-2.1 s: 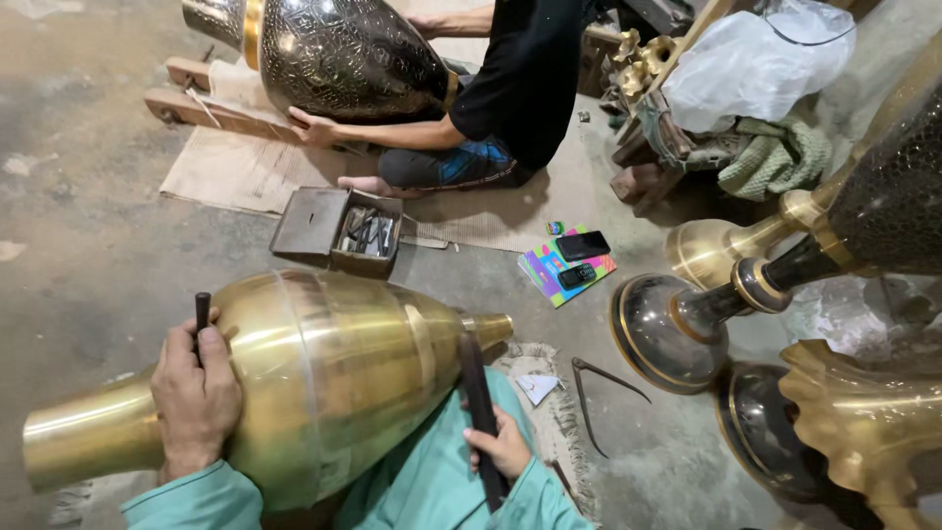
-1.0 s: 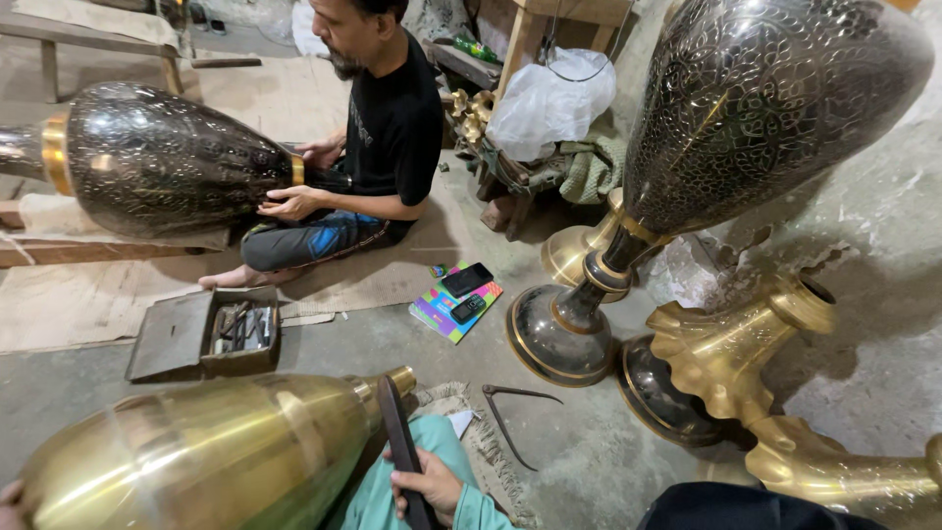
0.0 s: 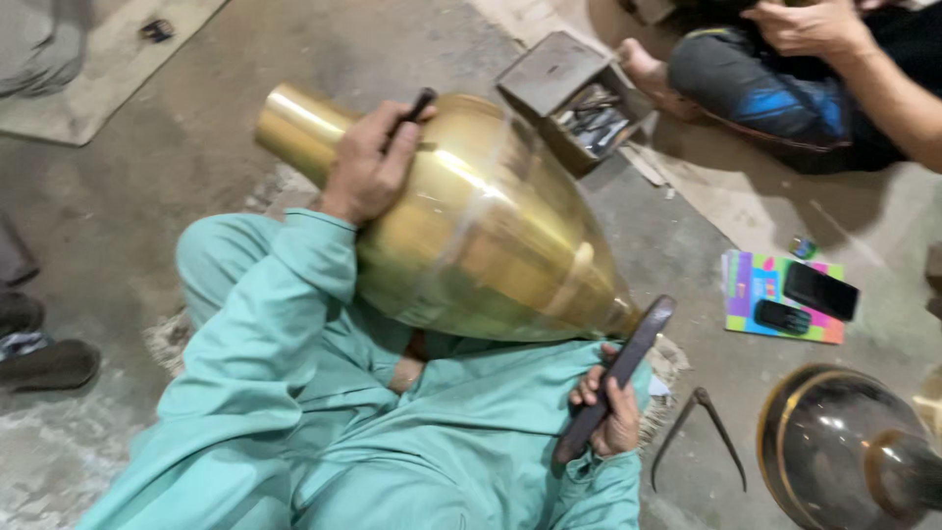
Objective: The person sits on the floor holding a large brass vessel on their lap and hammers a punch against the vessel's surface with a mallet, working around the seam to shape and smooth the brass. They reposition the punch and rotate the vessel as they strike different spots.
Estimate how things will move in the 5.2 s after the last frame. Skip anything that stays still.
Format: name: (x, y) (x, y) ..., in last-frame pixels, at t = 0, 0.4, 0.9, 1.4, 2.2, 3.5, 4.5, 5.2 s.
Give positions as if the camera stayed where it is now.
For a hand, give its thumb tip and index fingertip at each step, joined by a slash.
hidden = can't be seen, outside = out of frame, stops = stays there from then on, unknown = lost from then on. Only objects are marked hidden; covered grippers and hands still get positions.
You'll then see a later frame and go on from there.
large plain brass vase: (464, 224) (434, 214) (416, 205) (423, 226) stops
small dark metal punch: (412, 115) (309, 118) (324, 153) (314, 185) hidden (356, 201) (393, 210) (389, 204)
flat dark wooden mallet stick: (615, 378) (621, 385) (593, 253) (513, 240) (312, 186) (455, 222) (450, 252) (435, 243)
left hand: (422, 119)/(432, 105) (315, 134)/(314, 115) (326, 184)/(322, 143) (329, 204)/(311, 168) (338, 213)/(318, 193) (347, 221)/(363, 183) (371, 216)/(410, 198) (372, 218)/(397, 195)
right hand: (613, 373)/(606, 340) (616, 376)/(613, 355) (554, 303)/(573, 277) (495, 317)/(528, 226) (369, 242)/(305, 165) (473, 294)/(477, 233) (457, 312)/(474, 265) (445, 299)/(462, 252)

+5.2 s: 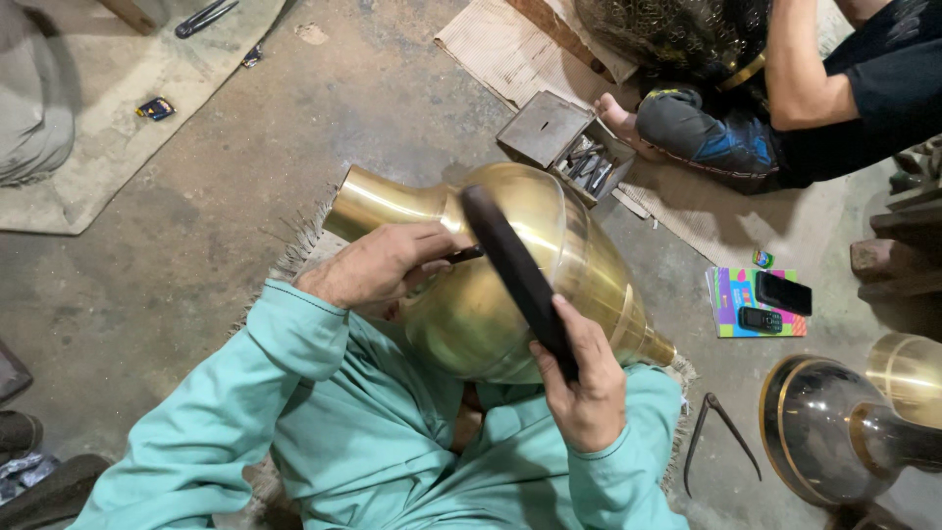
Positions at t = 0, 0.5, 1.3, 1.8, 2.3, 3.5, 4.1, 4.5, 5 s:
small dark metal punch: (461, 256) (458, 257) (450, 254) (421, 213) (452, 242) (441, 237) (429, 230) (419, 234) (405, 241)
flat dark wooden mallet stick: (525, 290) (518, 290) (516, 285) (563, 276) (558, 279) (512, 256) (523, 216) (456, 226) (438, 221)
left hand: (443, 271)/(471, 247) (442, 270)/(472, 245) (439, 272)/(461, 241) (429, 247)/(427, 201) (436, 266)/(461, 224) (431, 254)/(445, 221) (425, 251)/(429, 214) (423, 252)/(419, 213) (419, 254)/(412, 226)
right hand: (538, 344)/(561, 297) (536, 350)/(552, 300) (543, 342)/(551, 293) (572, 335)/(596, 286) (574, 340)/(594, 291) (550, 314)/(550, 266) (551, 280)/(571, 222) (509, 281)/(494, 227) (515, 273)/(471, 218)

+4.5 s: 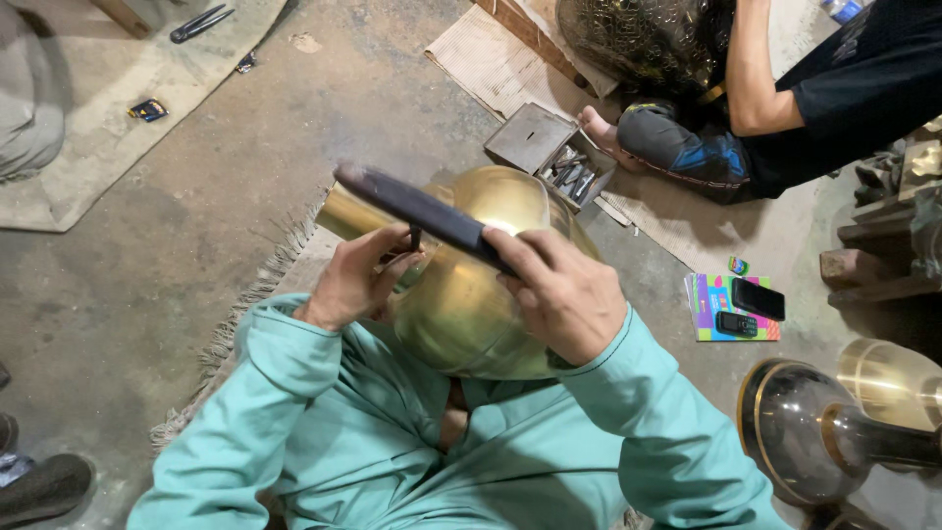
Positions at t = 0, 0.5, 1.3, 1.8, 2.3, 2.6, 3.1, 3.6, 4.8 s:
large plain brass vase: (474, 274) (474, 274) (474, 274) (474, 274) (474, 274) (474, 274) (474, 274) (498, 271) (474, 293)
small dark metal punch: (415, 240) (402, 246) (409, 245) (408, 242) (368, 246) (345, 249) (308, 253) hidden (294, 286)
flat dark wooden mallet stick: (453, 231) (437, 225) (459, 207) (446, 224) (435, 237) (407, 241) (611, 214) (631, 284) (611, 274)
left hand: (419, 257)/(416, 220) (415, 260)/(409, 232) (418, 264)/(411, 230) (417, 259)/(410, 234) (416, 252)/(403, 237) (414, 252)/(399, 233) (305, 219)/(317, 220) (360, 213)/(375, 211) (315, 302)/(315, 288)
right hand: (503, 285)/(490, 232) (509, 276)/(469, 223) (517, 276)/(513, 217) (506, 291)/(487, 230) (509, 286)/(449, 230) (481, 275)/(425, 228) (594, 256)/(604, 233) (617, 294)/(612, 293) (598, 286)/(605, 291)

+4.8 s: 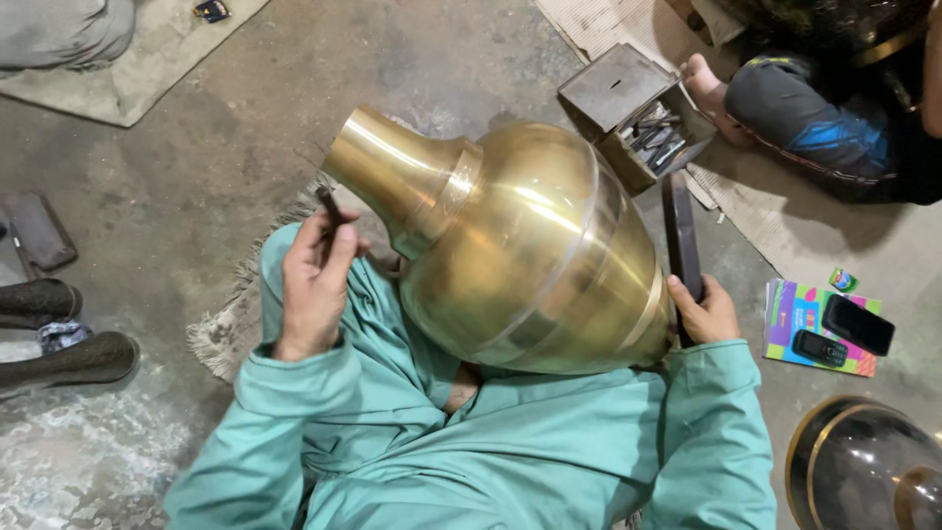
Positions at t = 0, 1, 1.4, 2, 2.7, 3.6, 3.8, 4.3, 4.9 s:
small dark metal punch: (333, 211) (462, 123) (497, 148) (505, 154) (507, 154) (502, 156) (501, 156) (495, 161) (501, 165)
flat dark wooden mallet stick: (683, 258) (715, 233) (643, 208) (607, 171) (632, 138) (641, 129) (628, 140) (625, 124) (602, 167)
left hand: (351, 230)/(354, 217) (462, 162)/(469, 135) (479, 186)/(500, 140) (484, 189)/(509, 144) (485, 187)/(509, 147) (481, 187)/(501, 149) (482, 191)/(501, 150) (480, 193)/(499, 150) (480, 196)/(501, 158)
right hand: (664, 268)/(671, 276) (688, 279)/(710, 265) (662, 273)/(684, 221) (636, 238)/(640, 153) (632, 227)/(650, 141) (630, 221)/(654, 143) (629, 226)/(648, 145) (625, 221)/(645, 137) (625, 239)/(639, 158)

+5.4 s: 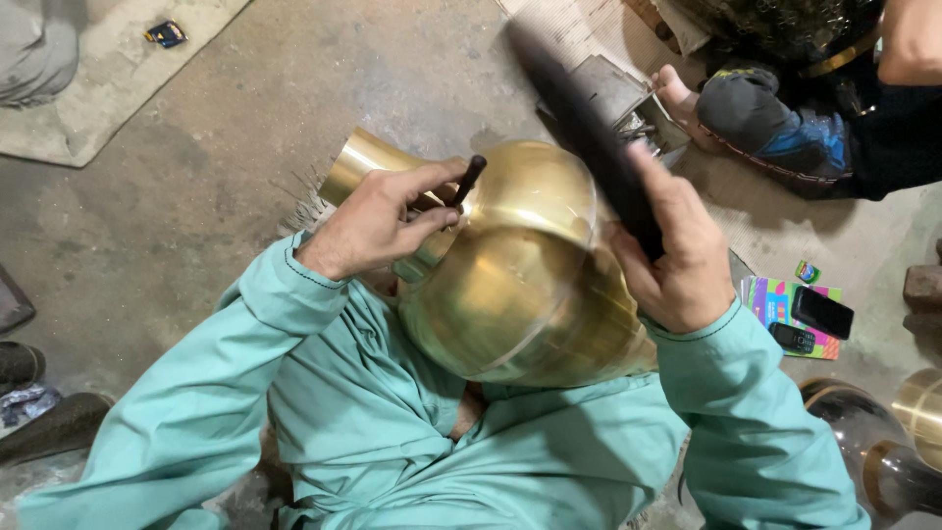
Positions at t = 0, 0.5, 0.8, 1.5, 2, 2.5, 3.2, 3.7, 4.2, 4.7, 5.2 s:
small dark metal punch: (465, 183) (434, 189) (423, 219) hidden hidden hidden (459, 158) (489, 170) (495, 196) (470, 204) (413, 211)
flat dark wooden mallet stick: (596, 155) (525, 131) (512, 196) (496, 227) (469, 252) (486, 175) (539, 136) (597, 156) (568, 243) (586, 267) (563, 233)
left hand: (455, 218)/(467, 167) (434, 222)/(431, 177) (434, 225)/(414, 196) (432, 242)/(398, 217) (434, 234)/(422, 225) (440, 209)/(419, 182) (456, 193)/(459, 148) (472, 203)/(488, 167) (466, 220)/(492, 192) (452, 230)/(472, 199) (436, 227)/(425, 207)
right hand: (613, 236)/(619, 156) (596, 209)/(560, 132) (568, 214)/(471, 146) (570, 262)/(469, 200) (536, 276)/(436, 226) (554, 187)/(462, 139) (588, 194)/(567, 105) (601, 238)/(629, 153) (580, 310)/(613, 246) (578, 331)/(616, 279) (606, 302)/(615, 225)

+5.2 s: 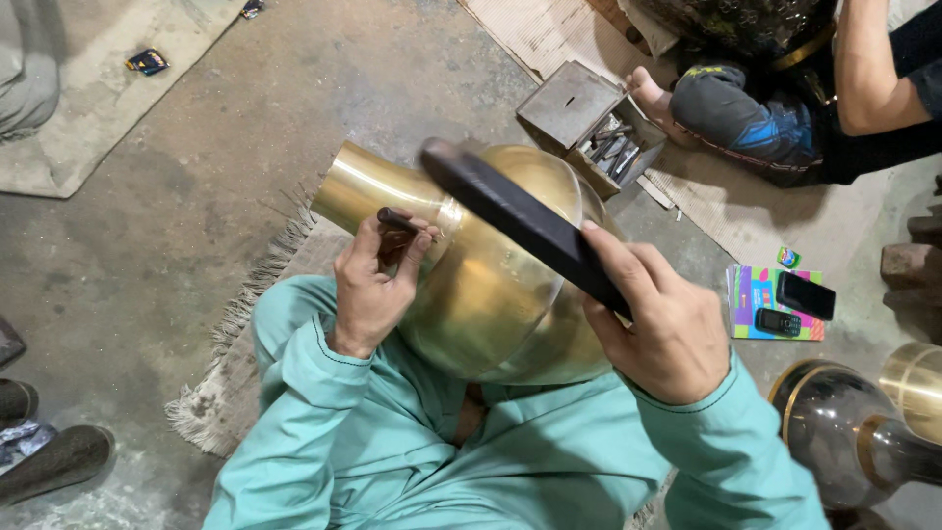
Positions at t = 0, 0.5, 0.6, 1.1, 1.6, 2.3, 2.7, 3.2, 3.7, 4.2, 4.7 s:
small dark metal punch: (399, 222) (393, 213) (392, 211) (386, 202) (447, 185) (418, 198) (440, 198) (432, 197) (432, 194) (438, 195) (459, 199)
flat dark wooden mallet stick: (545, 236) (531, 254) (508, 257) (545, 223) (594, 233) (516, 164) (518, 156) (541, 168) (498, 162) (509, 182) (530, 187)
left hand: (422, 237)/(411, 218) (419, 249)/(425, 231) (421, 250)/(425, 230) (421, 216)/(406, 188) (444, 218)/(450, 167) (429, 226)/(414, 182) (435, 228)/(440, 178) (434, 227)/(430, 177) (429, 225)/(431, 177) (433, 223)/(442, 176) (443, 226)/(459, 182)
right hand: (589, 299)/(592, 224) (550, 282)/(457, 225) (547, 282)/(452, 225) (606, 289)/(592, 211) (610, 302)/(629, 238) (576, 233)/(557, 151) (568, 215)/(543, 139) (587, 228)/(581, 153) (564, 224)/(543, 148) (568, 243)/(557, 162) (574, 254)/(573, 181)

